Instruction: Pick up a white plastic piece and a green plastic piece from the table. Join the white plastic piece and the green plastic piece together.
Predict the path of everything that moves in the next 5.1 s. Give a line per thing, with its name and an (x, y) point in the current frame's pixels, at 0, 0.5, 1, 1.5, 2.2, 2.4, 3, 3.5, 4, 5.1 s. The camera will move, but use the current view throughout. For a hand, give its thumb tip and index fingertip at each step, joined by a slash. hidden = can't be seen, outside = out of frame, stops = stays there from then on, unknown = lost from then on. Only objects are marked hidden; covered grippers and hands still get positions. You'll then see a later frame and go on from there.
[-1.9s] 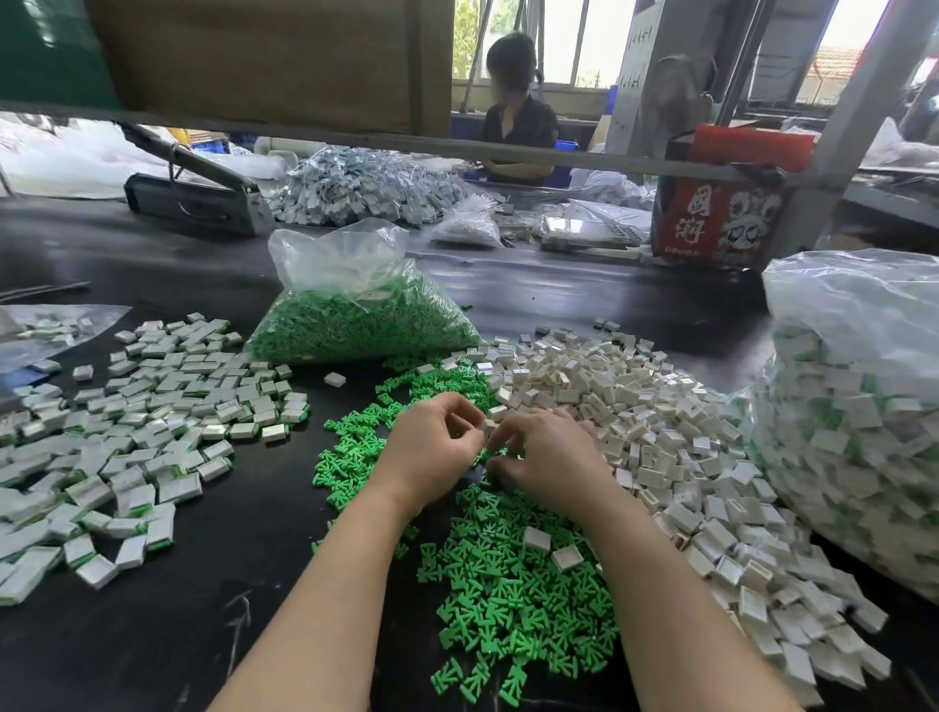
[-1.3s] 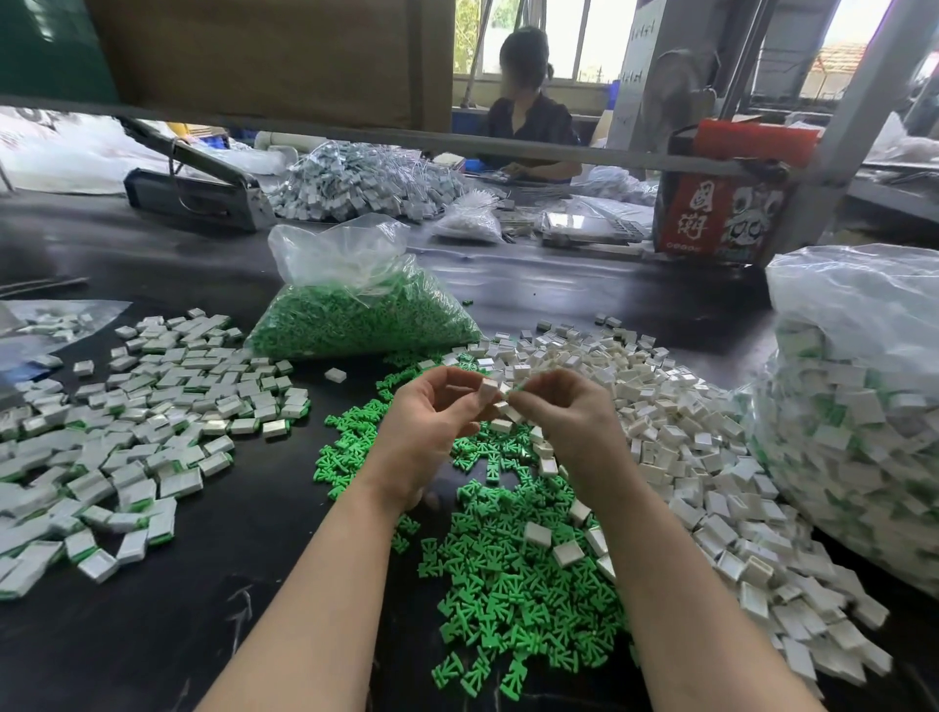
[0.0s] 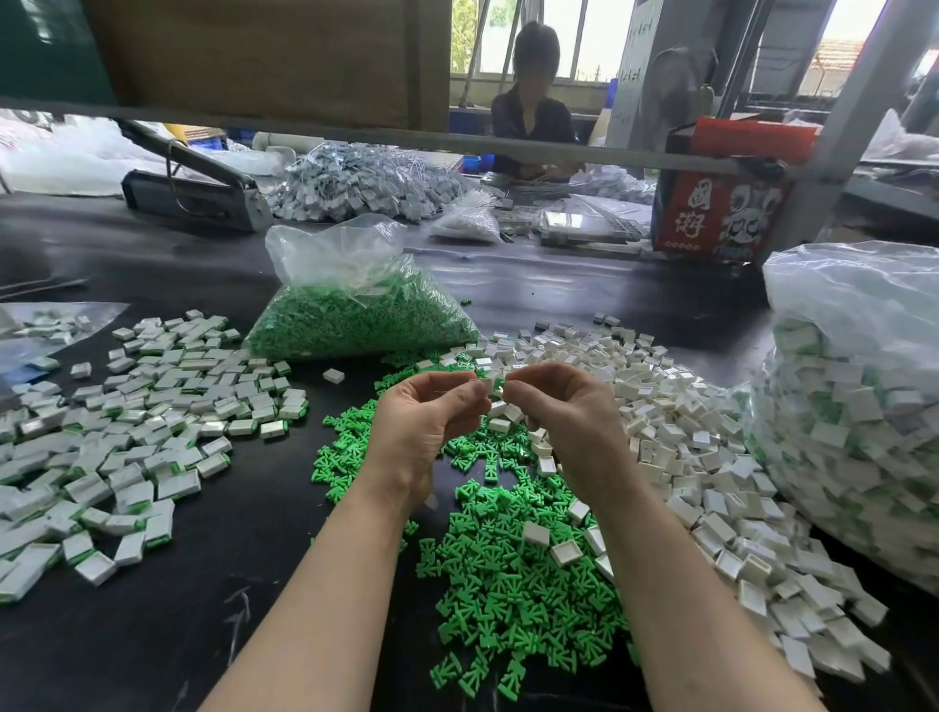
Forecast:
small white plastic housing: (486, 388) (490, 393) (491, 412) (492, 412) (493, 412) (491, 416) (491, 418) (494, 409) stops
small green plastic clip: (499, 388) (502, 390) (498, 406) hidden hidden hidden (494, 412) (501, 406) stops
left hand: (487, 387)/(480, 381) (490, 395)/(482, 387) (493, 409)/(489, 443) (488, 412)/(489, 444) (496, 419)/(497, 453) (491, 419)/(498, 452) (493, 423)/(498, 452) (495, 414)/(496, 447) (493, 409)/(503, 438) (498, 407)/(505, 438)
right hand: (505, 389)/(508, 384) (506, 395)/(503, 386) (498, 404)/(500, 422) (497, 411)/(506, 433) (497, 410)/(501, 437) (497, 412)/(497, 440) (500, 412)/(486, 426) (505, 403)/(503, 431) (506, 401)/(504, 428) (505, 387)/(507, 427)

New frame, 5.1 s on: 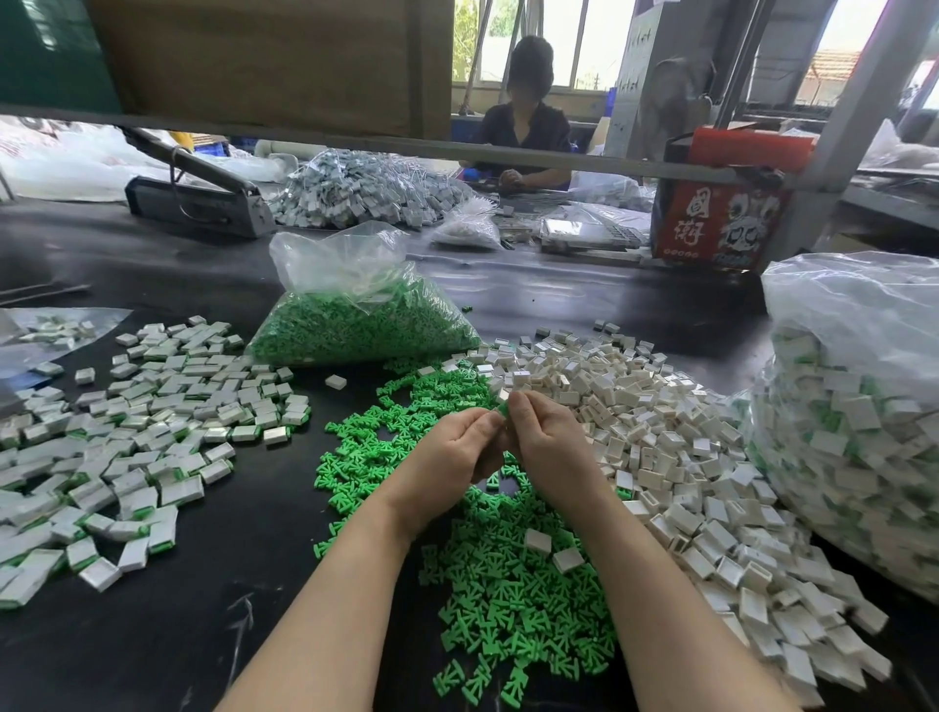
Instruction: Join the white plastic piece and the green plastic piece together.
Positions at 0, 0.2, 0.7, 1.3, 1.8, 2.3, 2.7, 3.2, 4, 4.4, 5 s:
small green plastic clip: (505, 408) (504, 407) (501, 406) (501, 410) hidden hidden hidden hidden hidden (508, 428) (510, 420)
left hand: (500, 414)/(507, 445) (498, 413)/(506, 445) (502, 414)/(511, 439) (499, 417)/(500, 446) (498, 422)/(491, 451) (498, 427)/(513, 456) (497, 427)/(513, 451) (499, 431)/(510, 449) (504, 433)/(517, 447) (505, 428)/(512, 461) (506, 424)/(503, 458)
right hand: (507, 394)/(509, 434) (508, 394)/(509, 434) (506, 389)/(505, 430) (503, 397)/(504, 431) (501, 407)/(505, 442) (501, 414)/(503, 455) (496, 418)/(496, 456) (498, 422)/(500, 462) (509, 423)/(506, 463) (508, 419)/(507, 456) (512, 405)/(518, 440)

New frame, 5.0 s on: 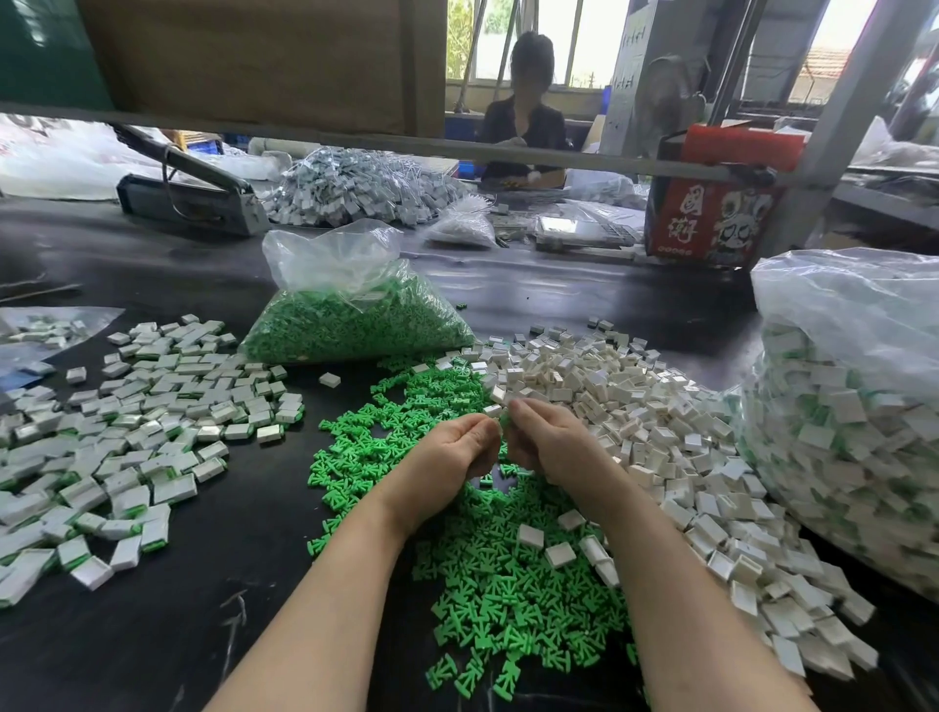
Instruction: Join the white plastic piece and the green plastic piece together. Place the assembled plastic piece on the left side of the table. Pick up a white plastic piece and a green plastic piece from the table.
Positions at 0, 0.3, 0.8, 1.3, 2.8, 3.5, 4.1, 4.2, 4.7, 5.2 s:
small white plastic housing: (494, 417) (492, 411) (494, 415) (492, 418) hidden (487, 412) (459, 395) (458, 391) (454, 396) (451, 401)
left hand: (499, 421)/(496, 455) (494, 415)/(495, 448) (495, 419)/(512, 447) (497, 423)/(503, 457) (499, 436)/(514, 450) (481, 410)/(486, 405) (454, 395)/(472, 394) (462, 390)/(477, 400) (488, 420)/(480, 413) (462, 399)/(445, 399)
right hand: (505, 402)/(511, 437) (502, 400)/(506, 437) (506, 405)/(505, 444) (499, 408)/(494, 438) (497, 420)/(499, 462) (523, 400)/(512, 409) (475, 464)/(480, 450) (480, 462)/(481, 450) (476, 408)/(483, 420) (461, 462)/(455, 437)

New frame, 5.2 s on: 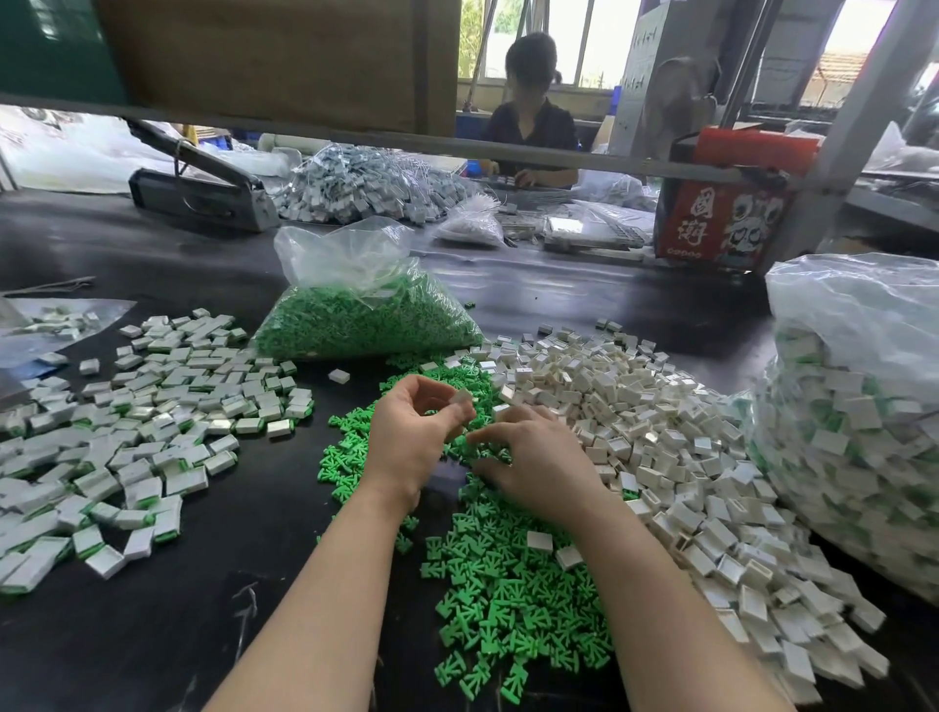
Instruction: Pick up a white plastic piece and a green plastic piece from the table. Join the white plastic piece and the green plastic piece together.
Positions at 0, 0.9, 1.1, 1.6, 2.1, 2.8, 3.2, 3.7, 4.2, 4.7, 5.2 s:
small white plastic housing: (461, 399) (475, 391) (478, 391) (488, 395) (493, 395) (492, 412) (496, 413) (497, 411) (500, 412) (502, 415) (502, 423)
left hand: (472, 398)/(455, 397) (480, 395)/(476, 384) (484, 394)/(484, 382) (490, 401)/(485, 393) (499, 401)/(487, 397) (495, 411)/(499, 439) (501, 415)/(497, 445) (497, 412)/(512, 437) (502, 414)/(512, 433) (507, 422)/(530, 435) (510, 432)/(524, 443)
right hand: (470, 461)/(464, 435) (508, 405)/(508, 384) (507, 404)/(505, 387) (522, 385)/(518, 378) (508, 382)/(511, 382) (498, 400)/(501, 396) (500, 405)/(494, 436) (504, 401)/(504, 440) (511, 409)/(514, 442) (509, 420)/(508, 449) (515, 421)/(524, 450)

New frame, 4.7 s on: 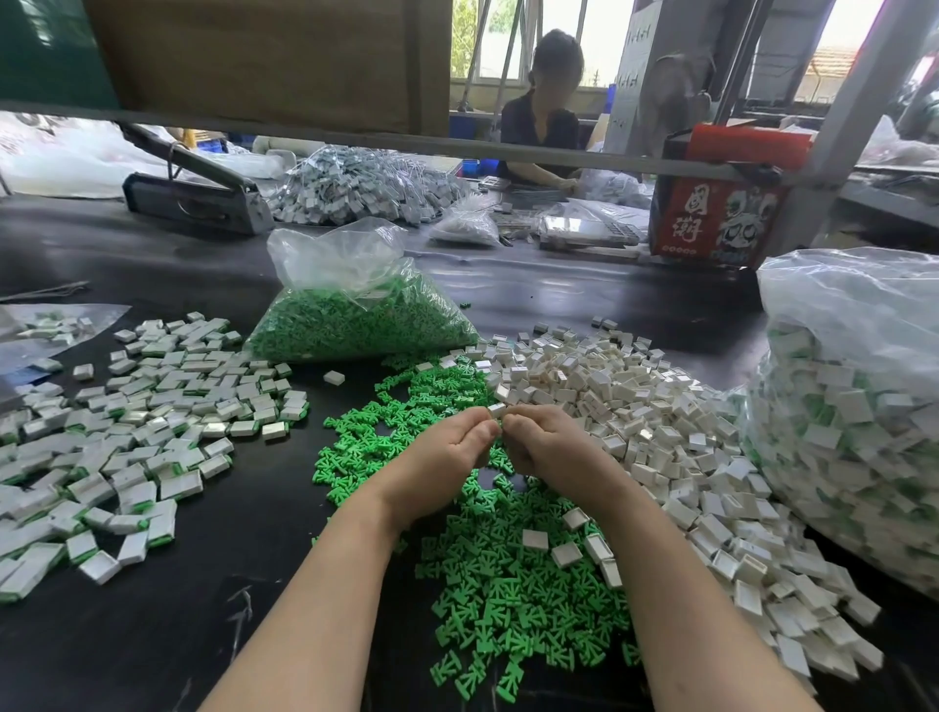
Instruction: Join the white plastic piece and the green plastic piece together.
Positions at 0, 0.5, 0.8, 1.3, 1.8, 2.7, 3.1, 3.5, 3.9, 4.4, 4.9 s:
left hand: (501, 421)/(524, 433) (504, 431)/(519, 442) (511, 420)/(507, 452) (493, 396)/(500, 445) (493, 402)/(487, 447) (494, 416)/(482, 453) (488, 413)/(510, 443) (489, 412)/(508, 440) (493, 413)/(501, 447) (487, 412)/(489, 440) (493, 422)/(516, 445)
right hand: (503, 419)/(503, 448) (509, 420)/(518, 449) (512, 413)/(539, 444) (510, 401)/(521, 436) (503, 411)/(520, 440) (505, 420)/(532, 443) (493, 414)/(494, 443) (498, 407)/(495, 447) (498, 414)/(495, 454) (501, 407)/(504, 443) (485, 411)/(491, 465)

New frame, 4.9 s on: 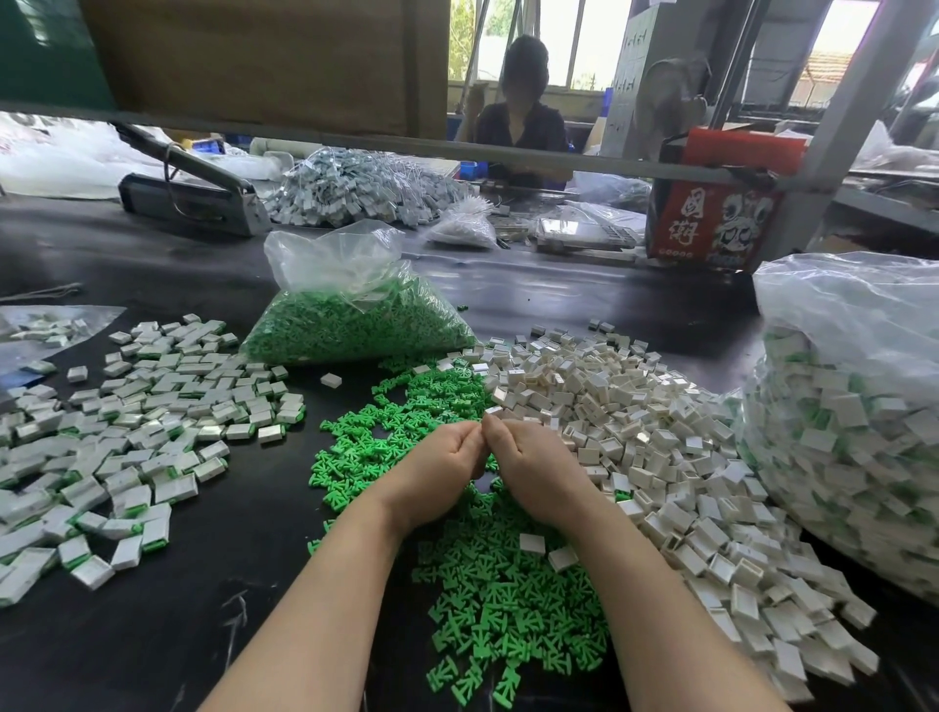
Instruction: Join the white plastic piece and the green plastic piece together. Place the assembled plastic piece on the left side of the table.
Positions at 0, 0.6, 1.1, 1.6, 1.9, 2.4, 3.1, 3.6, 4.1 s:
small white plastic housing: hidden hidden (492, 395) hidden hidden hidden hidden hidden (299, 414)
small green plastic clip: hidden hidden (496, 392) hidden hidden hidden hidden hidden (300, 420)
left hand: (490, 425)/(514, 448) (495, 421)/(511, 453) (498, 403)/(516, 402) (490, 406)/(508, 410) (496, 411)/(506, 425) (489, 409)/(508, 421) (431, 386)/(448, 389) (264, 410)/(300, 389) (430, 386)/(452, 410)
right hand: (482, 414)/(489, 468) (491, 417)/(482, 460) (516, 369)/(478, 440) (491, 383)/(465, 438) (484, 390)/(461, 433) (481, 400)/(464, 431) (510, 385)/(491, 426) (515, 419)/(520, 431) (490, 429)/(487, 407)

